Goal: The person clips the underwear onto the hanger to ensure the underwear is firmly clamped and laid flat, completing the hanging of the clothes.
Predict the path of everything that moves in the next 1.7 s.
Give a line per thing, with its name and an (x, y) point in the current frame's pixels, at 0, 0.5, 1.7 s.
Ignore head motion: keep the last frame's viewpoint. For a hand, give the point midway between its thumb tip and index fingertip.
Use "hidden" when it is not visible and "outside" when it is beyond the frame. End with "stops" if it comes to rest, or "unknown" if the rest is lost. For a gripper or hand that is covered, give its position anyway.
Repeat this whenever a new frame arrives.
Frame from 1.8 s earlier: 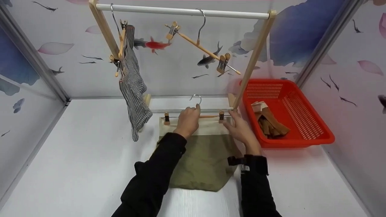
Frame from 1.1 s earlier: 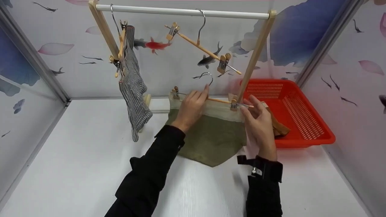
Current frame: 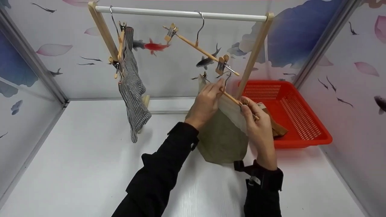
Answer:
olive green underwear: (223, 128) (229, 121) (248, 95)
wooden clip hanger: (224, 92) (233, 84) (259, 48)
left hand: (224, 86) (231, 89) (260, 60)
right hand: (245, 103) (251, 101) (276, 63)

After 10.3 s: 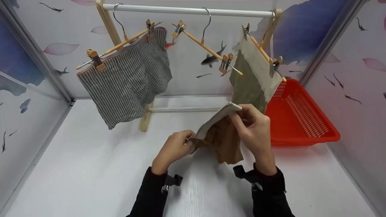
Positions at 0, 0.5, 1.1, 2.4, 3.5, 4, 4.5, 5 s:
brown underwear: (220, 136) (211, 128) (197, 135) (202, 143) (202, 141) stops
left hand: (198, 140) (181, 122) (151, 120) (169, 121) (189, 143) (189, 143) (196, 139) (200, 144)
right hand: (235, 112) (245, 108) (243, 108) (229, 114) (219, 140) (217, 138) (214, 139) (209, 143)

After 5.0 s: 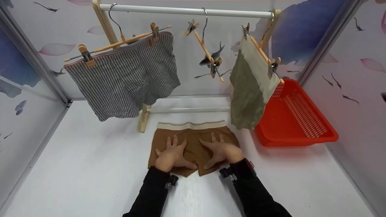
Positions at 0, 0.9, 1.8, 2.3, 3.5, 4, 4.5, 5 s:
wooden clip hanger: (203, 45) (203, 45) (203, 45) (201, 45) (206, 47) (198, 70) (202, 78) (196, 94)
left hand: (194, 153) (193, 151) (191, 63) (198, 49) (210, 54) (202, 77) (201, 84) (172, 78)
right hand: (204, 153) (204, 149) (211, 75) (211, 70) (216, 79) (226, 96) (234, 101) (236, 104)

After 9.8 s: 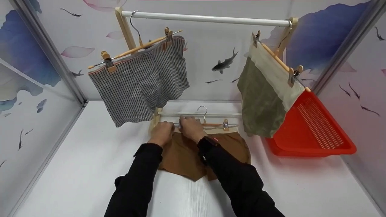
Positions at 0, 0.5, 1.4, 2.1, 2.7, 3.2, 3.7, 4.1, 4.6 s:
brown underwear: (196, 153) (196, 153) (197, 152) (198, 152) (198, 152) (199, 152) (198, 152) (203, 151) (207, 151)
left hand: (176, 131) (176, 129) (179, 125) (179, 123) (178, 122) (178, 124) (181, 120) (201, 115) (220, 119)
right hand: (184, 125) (183, 125) (183, 115) (183, 116) (181, 118) (182, 119) (191, 118) (213, 113) (235, 125)

